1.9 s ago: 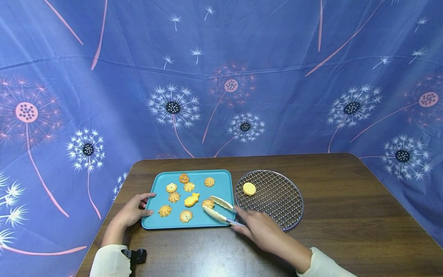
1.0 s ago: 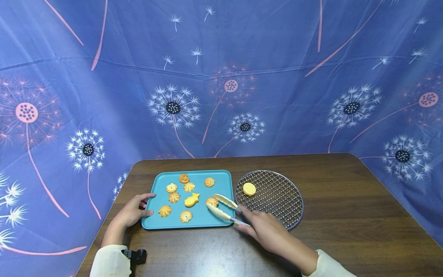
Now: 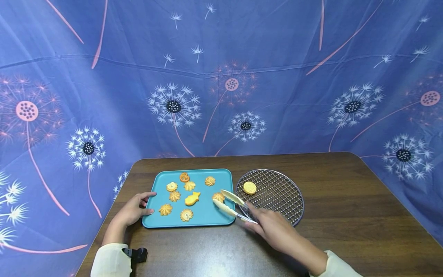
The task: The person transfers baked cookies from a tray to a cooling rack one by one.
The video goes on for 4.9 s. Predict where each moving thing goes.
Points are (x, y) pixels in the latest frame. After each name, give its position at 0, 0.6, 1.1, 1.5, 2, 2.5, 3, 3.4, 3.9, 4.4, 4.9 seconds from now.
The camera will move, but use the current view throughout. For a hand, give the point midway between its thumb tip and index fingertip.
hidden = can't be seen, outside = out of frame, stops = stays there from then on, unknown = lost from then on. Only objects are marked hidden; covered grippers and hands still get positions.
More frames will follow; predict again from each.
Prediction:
cream-tipped tongs: (235, 207) (239, 205) (245, 203) (248, 202) (255, 200) (262, 198) (269, 194) (272, 194) stops
star-shaped golden cookie: (219, 198) (223, 196) (228, 193) (232, 192) (239, 189) (246, 187) (253, 184) (257, 182) (257, 182) (258, 183) (261, 183)
right hand: (250, 215) (255, 213) (260, 212) (264, 211) (271, 209) (277, 207) (284, 204) (287, 202) stops

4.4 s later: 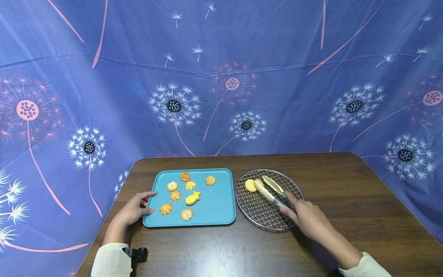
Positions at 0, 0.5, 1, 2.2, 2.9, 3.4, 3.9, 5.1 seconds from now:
cream-tipped tongs: (273, 193) (275, 193) (277, 193) (280, 192) (271, 192) (261, 194) (252, 196) (233, 202)
star-shaped golden cookie: (259, 182) (262, 182) (264, 181) (268, 185) stops
right hand: (288, 202) (289, 202) (290, 202) (294, 200) (285, 201) (276, 201) (267, 202) (246, 208)

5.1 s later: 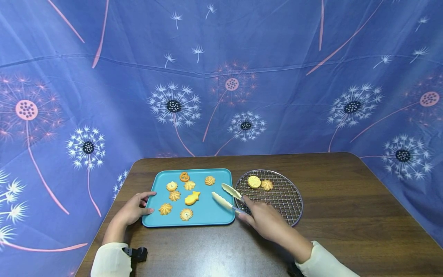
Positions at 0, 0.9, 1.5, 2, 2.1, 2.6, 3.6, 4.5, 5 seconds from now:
cream-tipped tongs: (233, 202) (219, 204) (216, 205) (211, 205) (210, 205) (207, 205) (206, 204) (210, 204) (215, 203)
yellow fish-shaped cookie: (192, 199) (192, 199) (192, 199) (190, 198) (190, 197) (191, 198) (194, 197) (198, 197) (202, 195)
right hand: (245, 208) (232, 211) (228, 212) (224, 211) (222, 211) (219, 211) (218, 210) (224, 211) (228, 210)

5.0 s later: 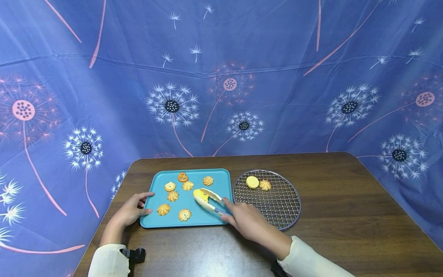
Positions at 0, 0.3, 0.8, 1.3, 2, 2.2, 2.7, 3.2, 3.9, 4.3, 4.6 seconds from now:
cream-tipped tongs: (213, 203) (217, 202) (225, 200) (232, 199) (242, 199) (246, 200) (257, 201) (258, 202) (253, 198) (240, 196) (232, 192)
yellow fish-shaped cookie: (201, 195) (205, 193) (212, 191) (218, 189) (228, 189) (232, 190) (243, 191) (245, 193) stops
right hand: (226, 210) (230, 208) (238, 207) (245, 207) (255, 207) (260, 208) (271, 210) (274, 211) (268, 207) (255, 201) (246, 197)

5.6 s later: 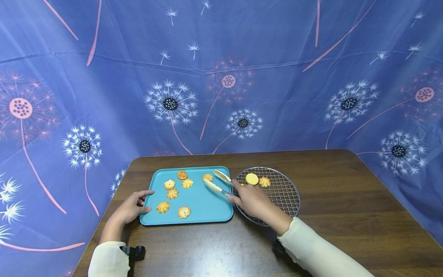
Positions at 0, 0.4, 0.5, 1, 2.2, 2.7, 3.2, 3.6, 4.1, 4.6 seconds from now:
cream-tipped tongs: (224, 185) (220, 184) (219, 184) (219, 183) (220, 185) (222, 187) (224, 190) (227, 191) (232, 193) (238, 194)
swirled golden cookie: (208, 178) (208, 178) (208, 178) (208, 178) (208, 179) (210, 181) (211, 183) (214, 184) (219, 185) (225, 187)
right hand: (234, 190) (230, 189) (230, 189) (229, 188) (230, 191) (233, 193) (236, 196) (240, 198) (245, 201) (252, 203)

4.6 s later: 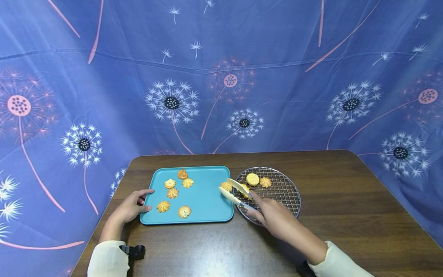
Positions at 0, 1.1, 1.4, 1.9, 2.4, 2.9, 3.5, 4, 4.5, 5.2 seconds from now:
cream-tipped tongs: (239, 195) (259, 197) (265, 198) (274, 201) (275, 204) (275, 204) (274, 202) (267, 203) (257, 204) (242, 207)
swirled golden cookie: (226, 187) (245, 188) (251, 188) (259, 192) (262, 195) stops
right hand: (253, 203) (275, 207) (280, 208) (289, 212) (290, 215) (290, 214) (289, 213) (283, 213) (273, 213) (257, 216)

